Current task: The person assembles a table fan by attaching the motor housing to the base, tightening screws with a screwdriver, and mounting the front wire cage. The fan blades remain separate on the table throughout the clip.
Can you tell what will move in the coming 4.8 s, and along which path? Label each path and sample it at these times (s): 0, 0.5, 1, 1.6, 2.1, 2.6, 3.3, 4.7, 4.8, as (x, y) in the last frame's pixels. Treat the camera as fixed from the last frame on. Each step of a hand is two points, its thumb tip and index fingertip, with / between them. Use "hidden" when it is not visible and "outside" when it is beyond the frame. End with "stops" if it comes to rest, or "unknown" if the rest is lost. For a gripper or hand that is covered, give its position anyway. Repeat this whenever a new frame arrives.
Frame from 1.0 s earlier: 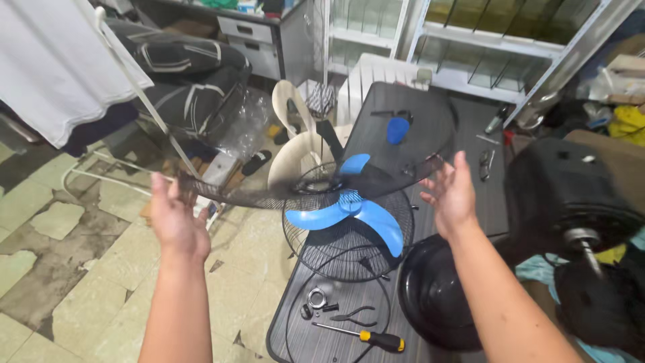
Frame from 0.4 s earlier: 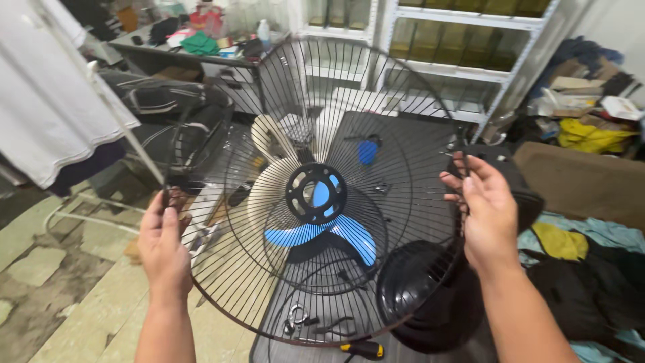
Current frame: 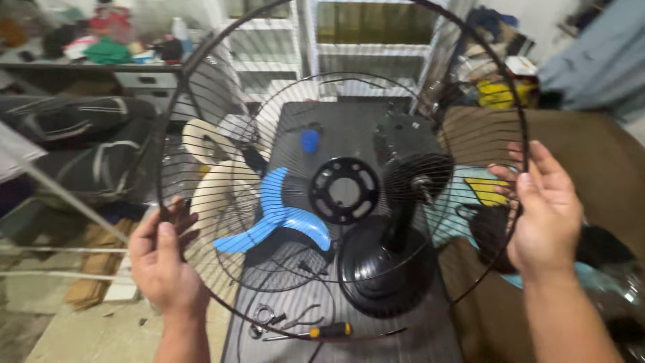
large black wire fan guard: (345, 191) (429, 204) (418, 198) (418, 185) (417, 183) (415, 183) (418, 188) stops
round guard locking nut: (264, 316) hidden hidden hidden hidden hidden hidden (275, 320) (277, 319)
left hand: (164, 228)/(160, 211) (285, 232)/(280, 218) (291, 234)/(286, 216) (292, 213)/(292, 203) (293, 214)/(292, 204) (291, 214)/(291, 202) (301, 220)/(281, 203) (275, 323)/(259, 307) (277, 317)/(260, 306)
right hand: (524, 173)/(526, 147) (609, 197)/(607, 181) (577, 188)/(574, 173) (571, 173)/(570, 158) (564, 174)/(566, 158) (566, 179)/(568, 161) (573, 192)/(598, 178) (293, 326)/(289, 315) (294, 324)/(290, 314)

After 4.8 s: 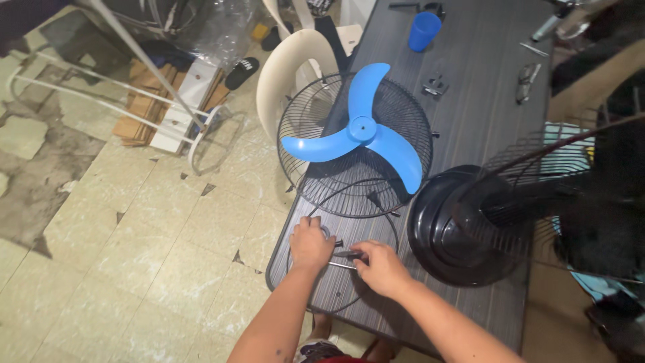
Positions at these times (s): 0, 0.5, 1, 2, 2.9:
round guard locking nut: (324, 233) (320, 218) (523, 280) outside outside
left hand: (331, 240)/(316, 221) (332, 220)/(318, 204) (521, 279)/(511, 264) outside outside
right hand: (356, 262)/(352, 249) (359, 262)/(358, 242) (526, 307)/(596, 289) outside outside

